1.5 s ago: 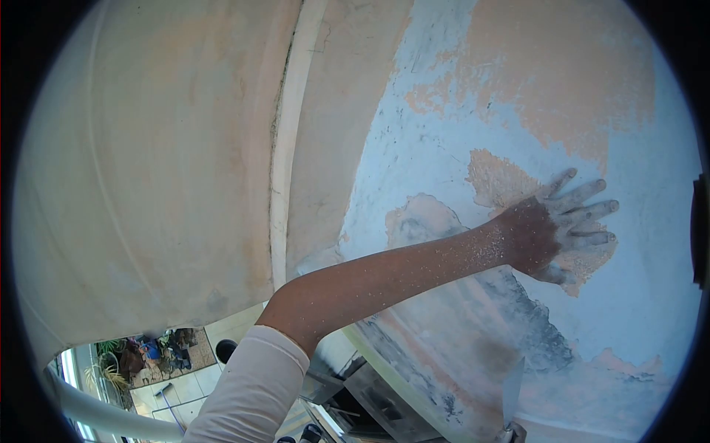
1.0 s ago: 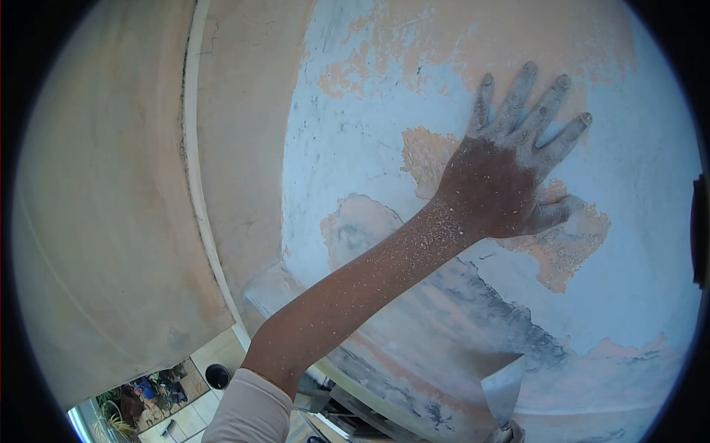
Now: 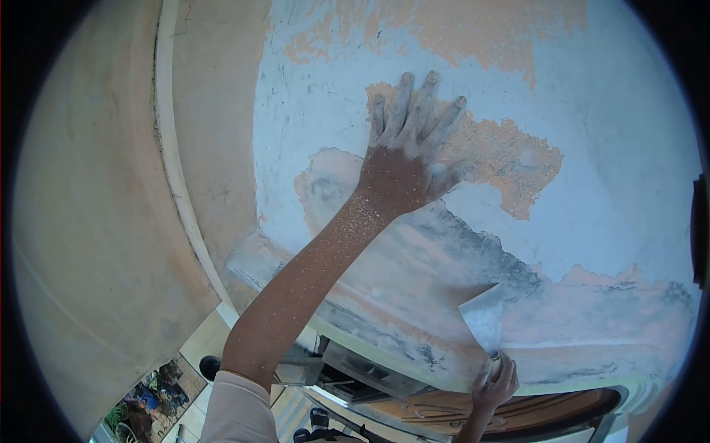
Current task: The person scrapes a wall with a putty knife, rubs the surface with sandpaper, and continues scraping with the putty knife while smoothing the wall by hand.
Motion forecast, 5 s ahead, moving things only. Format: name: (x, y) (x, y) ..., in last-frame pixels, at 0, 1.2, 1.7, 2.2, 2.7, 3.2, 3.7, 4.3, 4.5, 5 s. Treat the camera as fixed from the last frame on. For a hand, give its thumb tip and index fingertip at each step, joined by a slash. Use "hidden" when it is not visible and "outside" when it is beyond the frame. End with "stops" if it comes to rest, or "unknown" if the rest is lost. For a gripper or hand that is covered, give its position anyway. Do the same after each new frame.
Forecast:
putty knife with wooden handle: (490, 340) (481, 331) (478, 319) (476, 307) (473, 295) (506, 306) stops
left hand: (470, 169)/(458, 102) (483, 119)/(491, 67) unknown
right hand: (491, 359)/(501, 354) (488, 362)/(514, 341) (159, 171)/(170, 129) (59, 184)/(57, 139) (464, 351)/(470, 328) (494, 336)/(493, 314) (497, 342)/(499, 309) stops

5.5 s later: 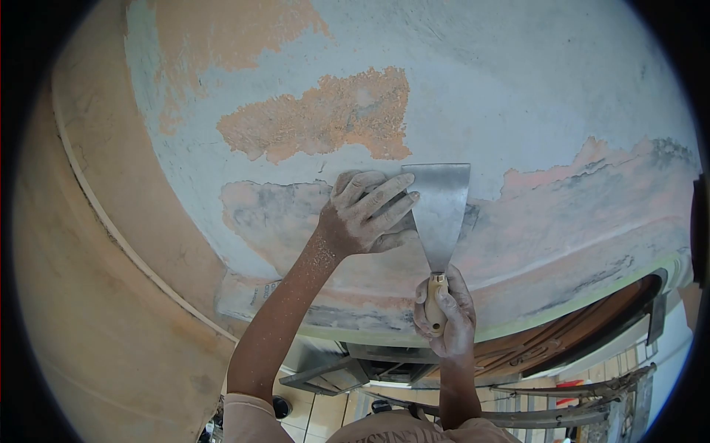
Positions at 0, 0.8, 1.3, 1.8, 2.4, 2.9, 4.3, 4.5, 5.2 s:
putty knife with wooden handle: (438, 250) (435, 248) (437, 250) (439, 252) (446, 253) (444, 245) (474, 256) (447, 252) (443, 244)
left hand: (414, 234)/(413, 197) (417, 225)/(409, 193) (417, 224)/(408, 192) (419, 226)/(411, 197) (417, 215)/(414, 191) (411, 209)/(411, 187) (391, 234)/(403, 215) (407, 222)/(414, 201) (424, 219)/(418, 183)
right hand: (444, 289)/(433, 259) (438, 292)/(454, 245) (440, 290)/(449, 248) (440, 291)/(451, 249) (450, 293)/(457, 250) (447, 287)/(454, 241) (471, 295)/(483, 253) (455, 293)/(463, 249) (448, 288)/(456, 243)

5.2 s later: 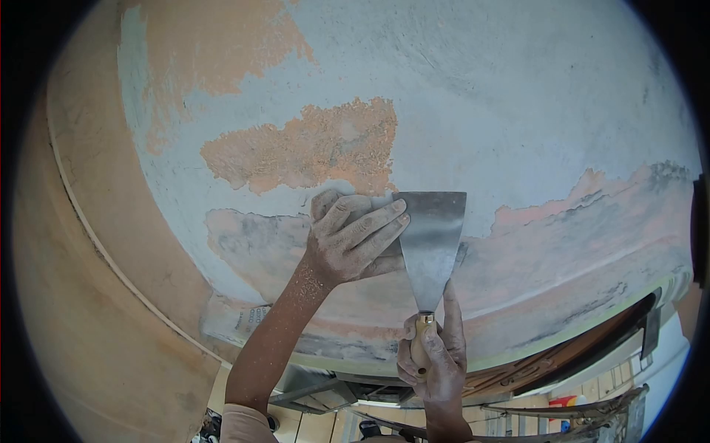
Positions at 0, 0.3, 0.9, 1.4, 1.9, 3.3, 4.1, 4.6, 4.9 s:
putty knife with wooden handle: (428, 284) (431, 284) (433, 282) (432, 279) (430, 276) (438, 282) (443, 284) (440, 281) (435, 283)
left hand: (409, 258)/(404, 222) (408, 260)/(404, 222) (408, 258)/(404, 218) (406, 250)/(403, 216) (406, 248)/(398, 213) (400, 239)/(400, 223) stops
right hand: (431, 330)/(442, 281) (433, 330)/(444, 284) (436, 327)/(447, 278) (432, 327)/(447, 278) (429, 323)/(445, 273) (439, 325)/(452, 277) (440, 326)/(461, 279) (438, 324)/(456, 278) (434, 325)/(450, 278)

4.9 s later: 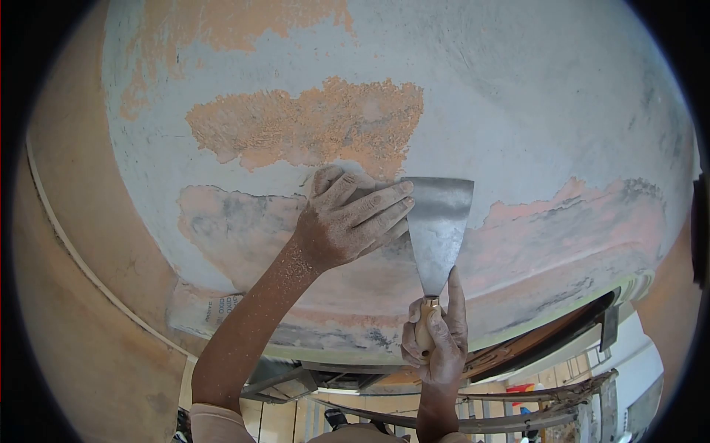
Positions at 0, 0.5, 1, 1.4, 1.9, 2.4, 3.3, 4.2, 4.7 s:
left hand: (400, 224)/(405, 202) (397, 222)/(404, 205) (396, 221)/(400, 204) (394, 218)/(398, 201) (391, 217)/(402, 202) (392, 215)/(404, 200) (396, 228)/(413, 197) (393, 216)/(412, 184) (400, 206)/(419, 174)
right hand: (438, 312)/(445, 266) (440, 311)/(452, 266) (431, 313)/(441, 266) (427, 309)/(436, 266) (423, 312)/(430, 268) (422, 313)/(431, 270) (431, 310)/(436, 265) (430, 305)/(436, 256) (431, 303)/(436, 255)

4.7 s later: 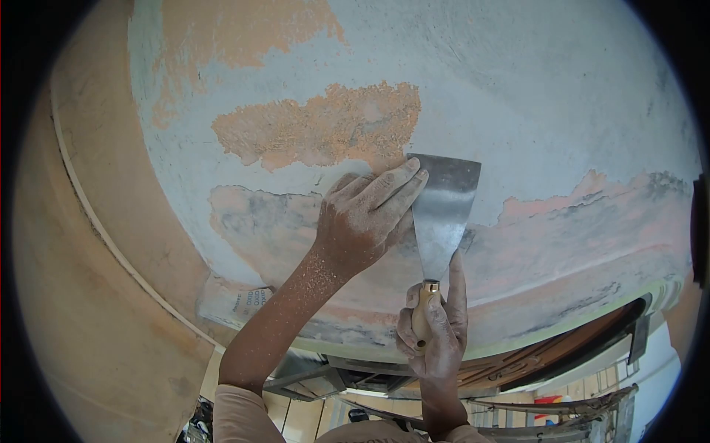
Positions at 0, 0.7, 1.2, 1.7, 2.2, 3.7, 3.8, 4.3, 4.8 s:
putty knife with wooden handle: (436, 255) (441, 253) (442, 251) (442, 244) (442, 229) (497, 296) (495, 298) (489, 302) (467, 303)
left hand: (407, 202)/(421, 171) (408, 199)/(425, 171) (410, 197)/(423, 165) (410, 189)/(421, 152) (410, 172)/(421, 136) (418, 302)/(441, 275) (401, 326)/(420, 311) (378, 328)/(377, 295) (361, 309)/(358, 283)
right hand: (435, 298)/(447, 252) (443, 297)/(454, 249) (443, 297)/(455, 247) (445, 290)/(458, 240) (446, 280)/(457, 229) (487, 328)/(506, 294) (486, 328)/(502, 294) (467, 334)/(496, 305) (453, 334)/(469, 317)

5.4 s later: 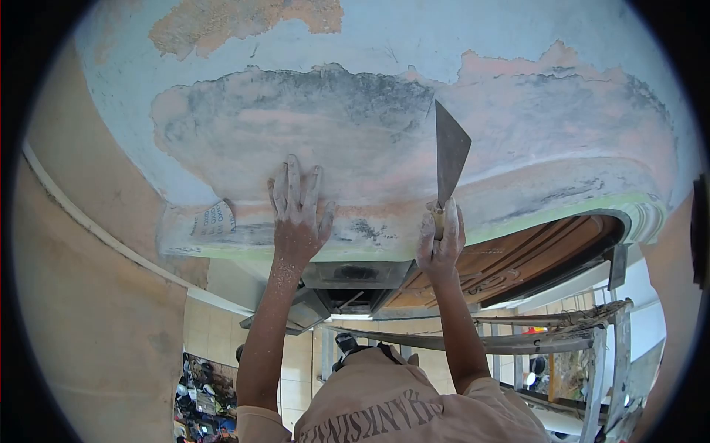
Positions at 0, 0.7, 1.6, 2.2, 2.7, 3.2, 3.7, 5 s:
putty knife with wooden handle: (445, 182) (397, 149) (383, 130) (379, 128) (379, 126) (377, 125) (375, 128) (381, 132)
left hand: (330, 203)/(316, 167) (324, 181)/(316, 150) (359, 108)/(346, 61) (360, 108)/(347, 58) (361, 104)/(347, 55) (359, 104)/(345, 56) (347, 98)/(344, 54) (352, 100)/(349, 51)
right hand: (427, 219)/(443, 196) (404, 189)/(415, 143) (389, 172)/(399, 130) (386, 165)/(395, 127) (384, 165)/(395, 126) (382, 162)/(393, 127) (383, 164)/(390, 125) (384, 172)/(397, 127)

